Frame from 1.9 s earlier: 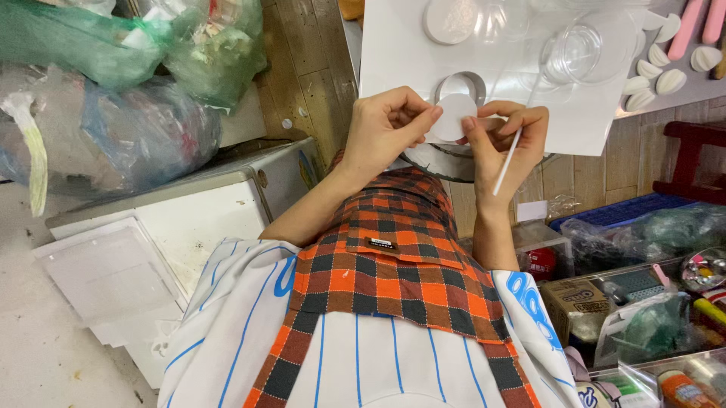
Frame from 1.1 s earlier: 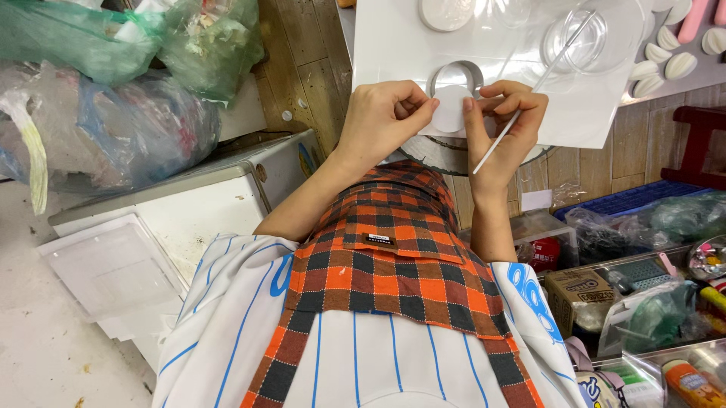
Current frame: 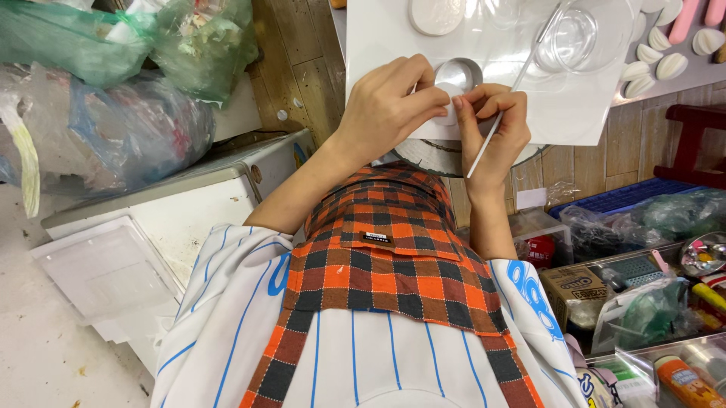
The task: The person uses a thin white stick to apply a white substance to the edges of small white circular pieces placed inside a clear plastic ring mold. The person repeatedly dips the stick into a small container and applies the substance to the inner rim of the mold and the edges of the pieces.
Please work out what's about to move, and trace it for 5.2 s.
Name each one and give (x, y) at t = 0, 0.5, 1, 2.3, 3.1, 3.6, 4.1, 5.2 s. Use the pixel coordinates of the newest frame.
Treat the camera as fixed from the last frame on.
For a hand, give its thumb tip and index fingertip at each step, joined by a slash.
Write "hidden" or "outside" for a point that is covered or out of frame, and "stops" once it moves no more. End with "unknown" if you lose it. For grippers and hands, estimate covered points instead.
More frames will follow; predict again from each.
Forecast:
thin white brush: (515, 88) (520, 92) (518, 92) (502, 98) (535, 120) (501, 132) stops
round ring mold: (457, 82) (457, 82) (457, 82) (457, 82) (457, 82) (383, 134) (385, 150) (385, 139)
thin white disc: hidden hidden hidden (426, 15) (475, 95) (442, 131) (441, 129) (444, 120)
left hand: (447, 113)/(437, 100) (436, 87)/(420, 65) (446, 107)/(435, 94) (423, 47)/outside (432, 123)/(419, 91) (372, 125)/(366, 125) (372, 127)/(371, 118) (391, 152)/(380, 148)
right hand: (459, 95)/(485, 112) (464, 93)/(487, 109) (461, 94)/(484, 109) (454, 124)/(468, 120) (476, 100)/(500, 94) (460, 134)/(468, 130) (456, 133)/(478, 137) (454, 128)/(475, 134)

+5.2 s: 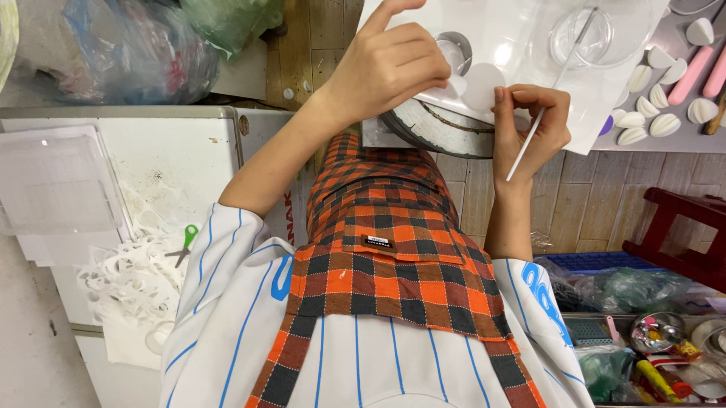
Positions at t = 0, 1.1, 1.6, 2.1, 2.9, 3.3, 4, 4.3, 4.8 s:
thin white brush: (551, 94) (542, 95) (553, 94) (501, 89) (570, 94) (587, 95) stops
round ring mold: (448, 56) (445, 53) (445, 57) (424, 55) (473, 73) (467, 74) (465, 74) (467, 72) (473, 70)
thin white disc: (483, 87) (474, 90) (480, 89) (428, 94) (488, 95) (505, 92) stops
left hand: (440, 83)/(431, 75) (427, 46)/outside (437, 53)/(424, 44) (409, 67)/(404, 61) (464, 100)/(464, 69) (457, 91)/(448, 77) (449, 107)/(452, 74) (462, 102)/(451, 73) (459, 80)/(458, 73)
right hand: (502, 86)/(522, 95) (495, 88)/(512, 95) (503, 87)/(524, 90) (456, 90)/(473, 87) (521, 91)/(539, 97) (536, 91)/(559, 100) stops

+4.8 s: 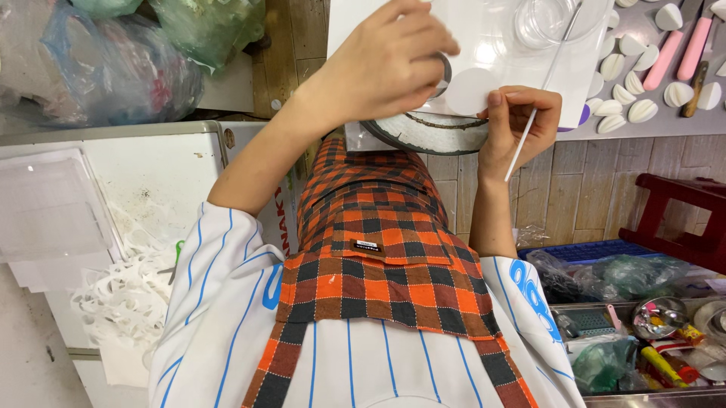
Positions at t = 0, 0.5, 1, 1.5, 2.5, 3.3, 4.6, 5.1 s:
thin white brush: (542, 92) (544, 91) (542, 90) (505, 93) (493, 92) (472, 86) (512, 93) (528, 98)
thin white disc: (472, 92) (473, 92) (470, 91) (438, 103) (427, 103) (428, 102) (426, 108) (426, 108)
left hand: (419, 85)/(417, 78) (421, 104)/(418, 101) (417, 104)/(421, 98) (405, 100)/(406, 96) (425, 92)/(413, 81) (423, 108)/(414, 96) unknown
right hand: (497, 90)/(517, 98) (498, 90)/(519, 98) (496, 88)/(517, 96) (463, 94)/(483, 98) (446, 93)/(466, 96) (443, 100)/(450, 108) (460, 101)/(482, 103) (476, 106)/(498, 110)

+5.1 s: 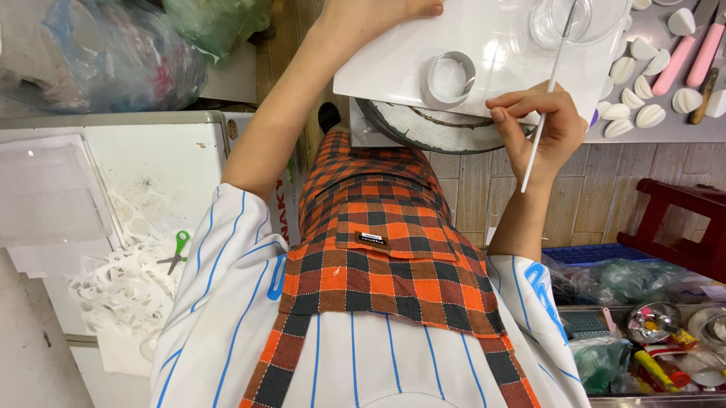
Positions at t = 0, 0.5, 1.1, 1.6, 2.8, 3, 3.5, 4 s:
thin white brush: (549, 95) (567, 82) (600, 91) (538, 82) (518, 73) (521, 82) (478, 81) (485, 74)
round ring mold: (450, 77) (450, 77) (454, 69) (445, 67) (435, 73) stops
thin white disc: hidden (464, 30) (522, 79) (454, 101) (441, 93) (441, 93) (433, 98) (432, 99)
left hand: (435, 6)/outside (460, 75)/(481, 12) (449, 98)/(445, 91) (420, 96)/(417, 86) (434, 93)/(412, 50) (433, 94)/(412, 54) (424, 102)/(421, 97) (418, 101)/(411, 90)
right hand: (494, 102)/(517, 107) (517, 83)/(539, 78) (546, 85)/(572, 89) (471, 91)/(511, 80) (455, 79)/(494, 69) (454, 85)/(484, 87) (450, 94)/(467, 106) (452, 95)/(468, 103)

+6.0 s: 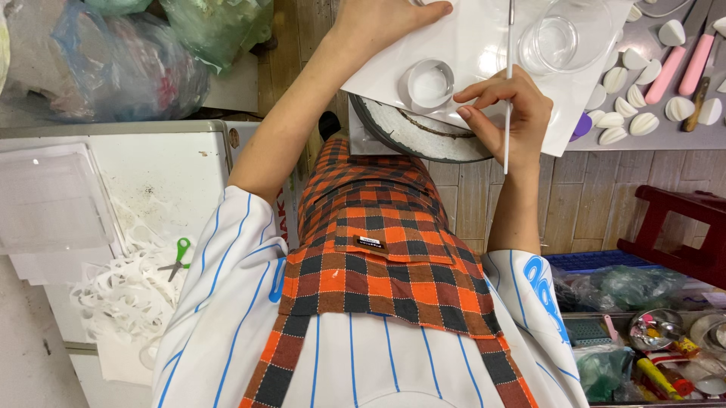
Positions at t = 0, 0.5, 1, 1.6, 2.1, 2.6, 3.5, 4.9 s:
thin white brush: (508, 82) (512, 84) (527, 83) (579, 92) (515, 90) (503, 82) (510, 87) (477, 90)
thin white disc: hidden hidden (425, 24) (512, 80) (439, 108) (423, 108) stops
right hand: (459, 102)/(481, 104) (461, 101)/(483, 101) (489, 100)/(502, 93) (530, 79)/(558, 99) (459, 99)/(498, 107) (439, 98)/(479, 104) (436, 108)/(471, 108) (421, 111)/(448, 120)

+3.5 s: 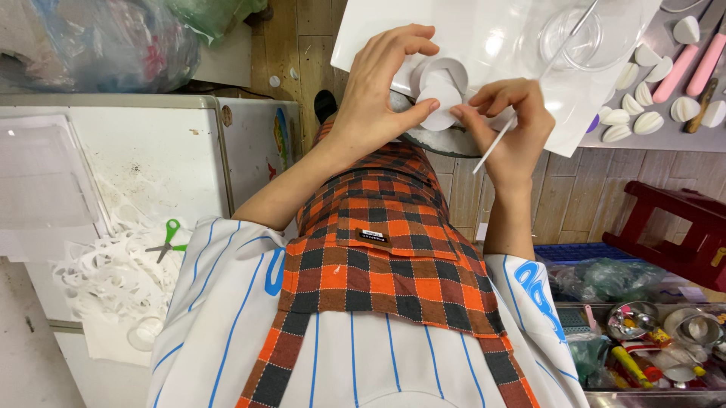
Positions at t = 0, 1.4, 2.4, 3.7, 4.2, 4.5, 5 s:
thin white brush: (533, 87) (499, 89) (502, 88) (554, 93) (559, 94) (565, 92) (590, 102)
thin white disc: (439, 108) (434, 107) (442, 109) (452, 100) (452, 100) (452, 100) hidden
left hand: (432, 106)/(429, 56) (429, 96)/(428, 92) (434, 107)/(425, 100) unknown
right hand: (453, 104)/(491, 107) (436, 107)/(465, 118) (455, 105)/(476, 114) (486, 109)/(502, 107) (492, 108)/(509, 107) (505, 100)/(520, 97) (556, 93)/(557, 95)

